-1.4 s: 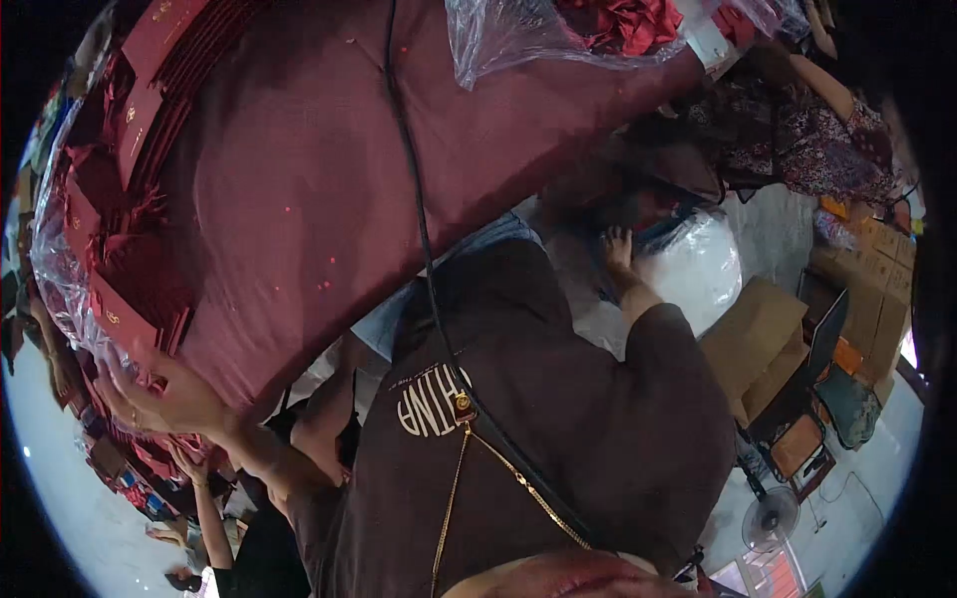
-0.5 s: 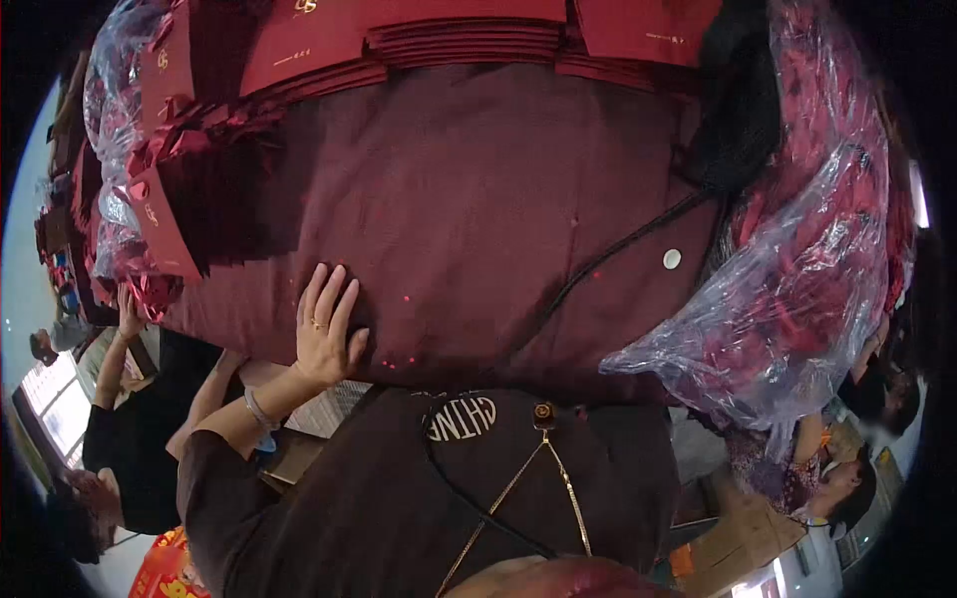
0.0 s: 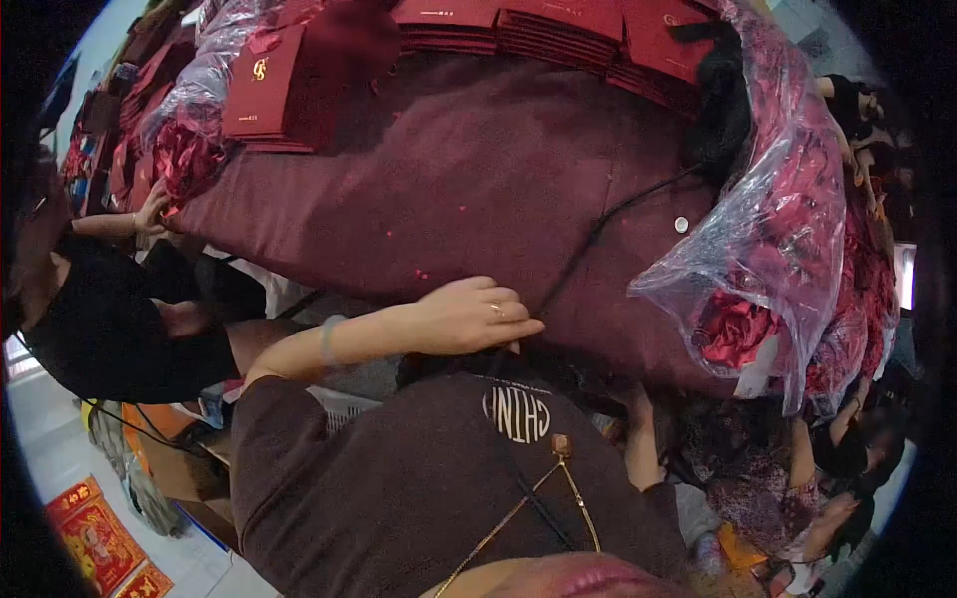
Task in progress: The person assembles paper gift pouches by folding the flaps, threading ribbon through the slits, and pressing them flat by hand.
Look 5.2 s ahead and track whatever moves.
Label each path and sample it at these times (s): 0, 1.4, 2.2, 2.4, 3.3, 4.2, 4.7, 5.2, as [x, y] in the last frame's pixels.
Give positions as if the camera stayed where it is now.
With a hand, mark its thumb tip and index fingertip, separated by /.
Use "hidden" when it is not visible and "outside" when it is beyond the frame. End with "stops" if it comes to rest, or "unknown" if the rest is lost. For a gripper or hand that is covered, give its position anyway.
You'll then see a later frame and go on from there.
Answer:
red paper gift pouch with gold logo: [446, 9] [434, 72] [495, 197] [499, 197] [519, 205] [516, 208] [523, 199] [515, 213]
red satin ribbon: hidden hidden hidden [729, 335] [532, 234] [524, 266] [518, 264] [518, 271]
left hand: [505, 347]/[543, 328] [338, 50]/[414, 42] [484, 168]/[479, 111] [485, 171]/[477, 119] [499, 184]/[473, 139] [475, 162]/[491, 139] [480, 158]/[495, 143] [488, 163]/[503, 151]
right hand: [616, 391]/[617, 383] [463, 135]/[455, 86] [690, 321]/[706, 309] [707, 329]/[723, 322] [549, 141]/[559, 118] [521, 172]/[528, 162] [516, 169]/[525, 158] [510, 157]/[519, 150]

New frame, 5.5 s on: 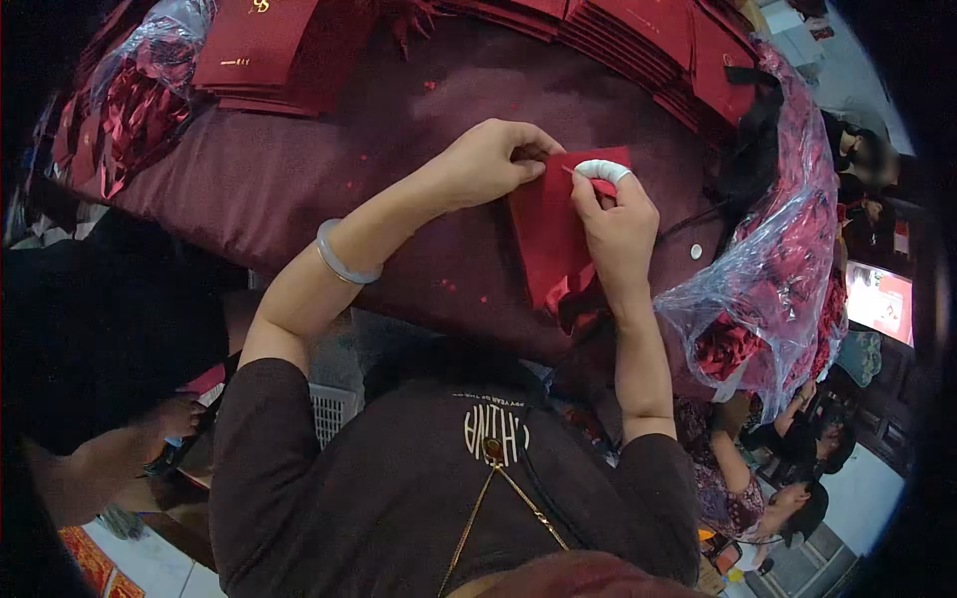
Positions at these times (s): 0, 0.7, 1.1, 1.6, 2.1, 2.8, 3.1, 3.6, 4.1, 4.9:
red paper gift pouch with gold logo: [559, 224] [565, 225] [561, 226] [562, 219] [561, 212] [568, 207] [575, 210] [583, 211] [556, 222] [553, 239]
red satin ribbon: [573, 299] [574, 297] [568, 300] [573, 294] [575, 300] [576, 301] [582, 302] [612, 260] [585, 274] [581, 276]
left hand: [545, 175]/[560, 158] [541, 181]/[547, 156] [538, 178]/[545, 152] [540, 180]/[544, 152] [554, 173]/[549, 147] [546, 161]/[552, 145] [548, 157]/[554, 147] [549, 155]/[555, 148] [541, 165]/[552, 151] [549, 178]/[546, 159]
right hand: [579, 176]/[586, 169] [572, 170]/[576, 166] [560, 170]/[567, 164] [568, 169]/[569, 162] [570, 171]/[575, 159] [599, 173]/[600, 160] [621, 173]/[627, 164] [646, 191]/[653, 178] [571, 172]/[581, 169] [569, 174]/[577, 174]

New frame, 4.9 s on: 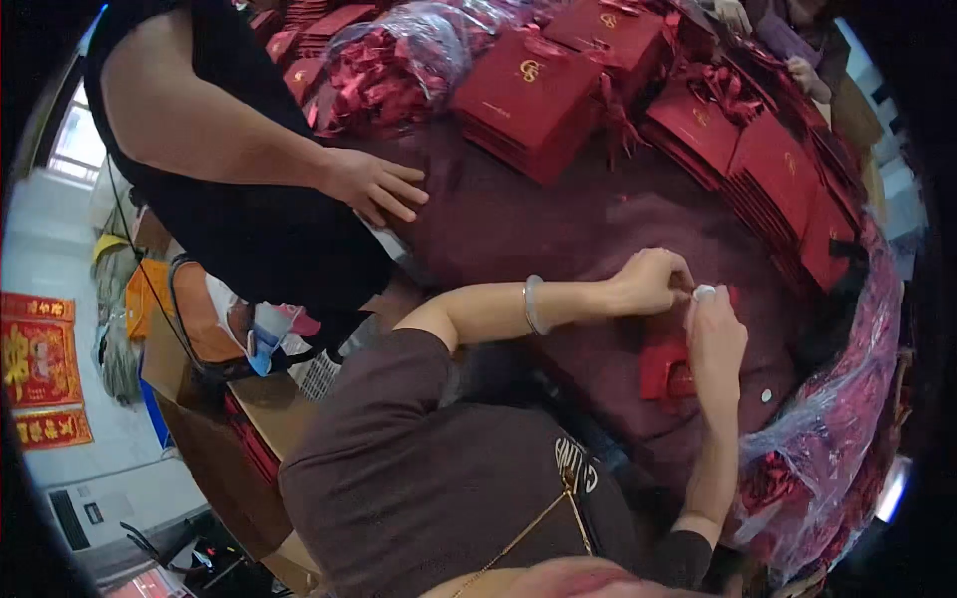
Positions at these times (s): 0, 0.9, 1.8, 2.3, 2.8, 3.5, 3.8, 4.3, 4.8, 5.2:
red paper gift pouch with gold logo: [670, 347] [682, 325] [681, 318] [675, 327] [686, 327] [681, 341] stops
red satin ribbon: [680, 380] [683, 378] [670, 382] [669, 394] [684, 397] [681, 403] [680, 405] [670, 408] stops
left hand: [683, 299]/[685, 285] [689, 288]/[686, 270] [684, 269]/[687, 261] [689, 278]/[688, 270] [684, 280]/[690, 271] [666, 318]/[699, 289] [667, 316]/[687, 280] [658, 317]/[689, 290] [669, 310]/[688, 291] [661, 305]/[679, 287]
right hand: [698, 300]/[703, 302] [708, 288]/[709, 282] [717, 293]/[721, 280] [713, 294]/[715, 281] [722, 295]/[729, 292] [714, 297]/[718, 292] [706, 312]/[712, 306] [695, 319]/[703, 309] stops

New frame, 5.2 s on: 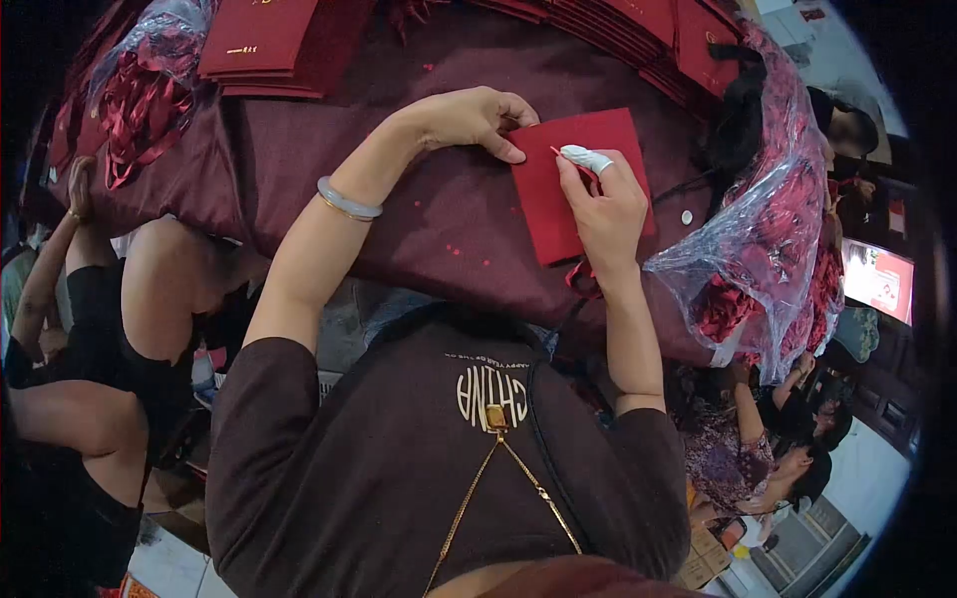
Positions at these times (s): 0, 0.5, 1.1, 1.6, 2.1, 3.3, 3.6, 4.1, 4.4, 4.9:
red paper gift pouch with gold logo: [562, 188] [564, 185] [572, 186] [580, 182] [571, 165] [573, 152] [574, 181] [579, 176] [575, 176] [570, 182]
red satin ribbon: [583, 277] [583, 266] [607, 251] [603, 253] [600, 244] [591, 237] [583, 256] [545, 202] [551, 213] [593, 230]
left hand: [519, 164]/[534, 136] [521, 170]/[527, 143] [525, 172]/[526, 134] [531, 172]/[525, 133] [532, 156]/[523, 126] [522, 127]/[535, 121] [532, 139]/[540, 132] [451, 109]/[472, 91] [557, 85]/[544, 69] [566, 150]/[547, 104]
right hand: [567, 163]/[573, 153] [563, 148]/[570, 142] [551, 145]/[559, 143] [550, 151]/[552, 134] [564, 136]/[567, 124] [596, 128]/[584, 98] [565, 135]/[571, 118] [634, 147]/[637, 129] [595, 244]/[619, 250] [683, 220]/[684, 206]

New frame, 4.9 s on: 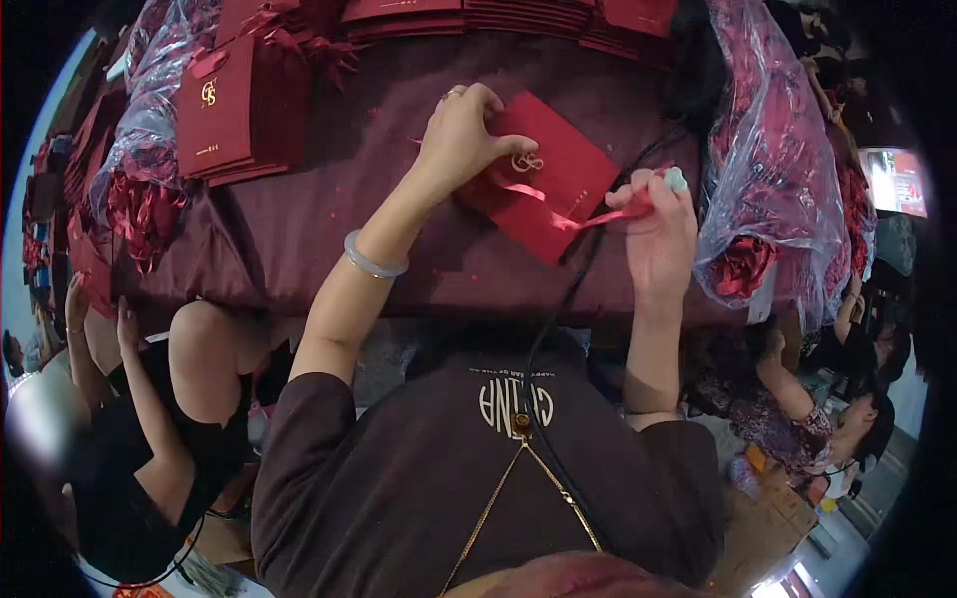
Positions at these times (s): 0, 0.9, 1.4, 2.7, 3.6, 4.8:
red paper gift pouch with gold logo: [538, 176] [525, 193] [527, 196] [533, 194] [560, 169] [610, 107]
red satin ribbon: [559, 220] [529, 199] [527, 195] [524, 189] [493, 190] [571, 88]
left hand: [524, 146]/[492, 107] [520, 134]/[522, 128] [520, 137]/[527, 121] [512, 138]/[515, 116] [512, 137]/[513, 124] [530, 112]/[518, 106]
right hand: [652, 180]/[649, 165] [560, 137]/[564, 132] [548, 132]/[555, 128] [524, 127]/[531, 122] [542, 184]/[524, 173] [623, 145]/[606, 127]

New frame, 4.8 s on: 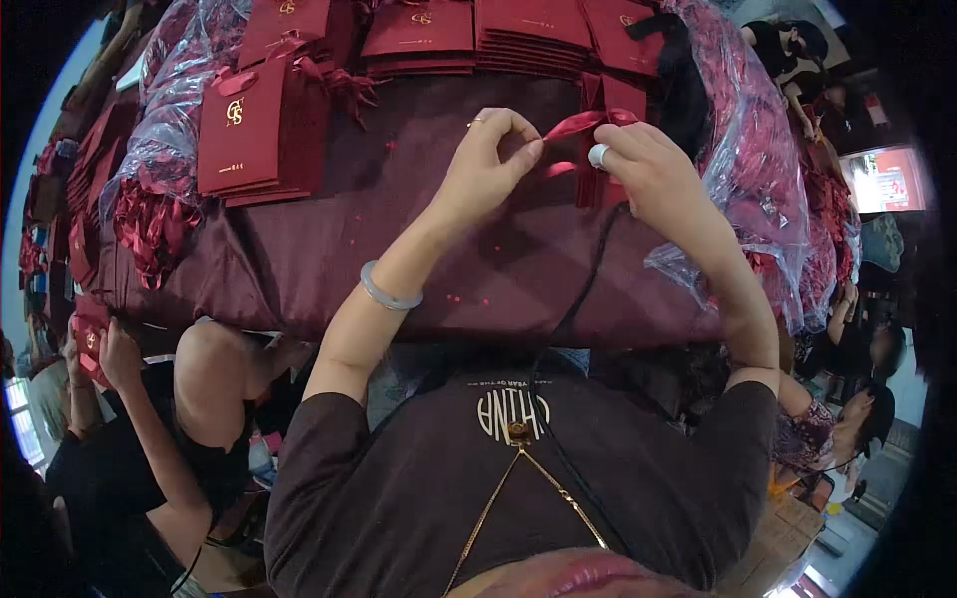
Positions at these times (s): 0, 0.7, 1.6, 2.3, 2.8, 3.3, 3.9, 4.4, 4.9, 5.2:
red paper gift pouch with gold logo: [604, 142] [612, 171] [586, 152] [561, 102] [536, 92] [520, 113] [533, 214] [553, 217] [529, 194] [534, 195]
red satin ribbon: [571, 127] [544, 159] [538, 155] [550, 191] [557, 181] [576, 212] [554, 153] [555, 123] [542, 117] [546, 117]
left hand: [536, 148]/[526, 143] [517, 168]/[512, 170] [516, 152]/[516, 155] [531, 202]/[531, 192] [543, 193]/[570, 183] [586, 233]/[596, 223] [506, 133]/[482, 111] [524, 179]/[506, 149] [505, 166]/[482, 155] [490, 156]/[483, 148]
right hand: [616, 175]/[601, 160] [628, 202]/[616, 189] [610, 198]/[627, 148] [626, 145]/[621, 108] [595, 128]/[594, 100] [582, 131]/[584, 104] [579, 170]/[562, 138] [579, 162]/[571, 120] [675, 274]/[693, 258] [705, 295]/[708, 283]

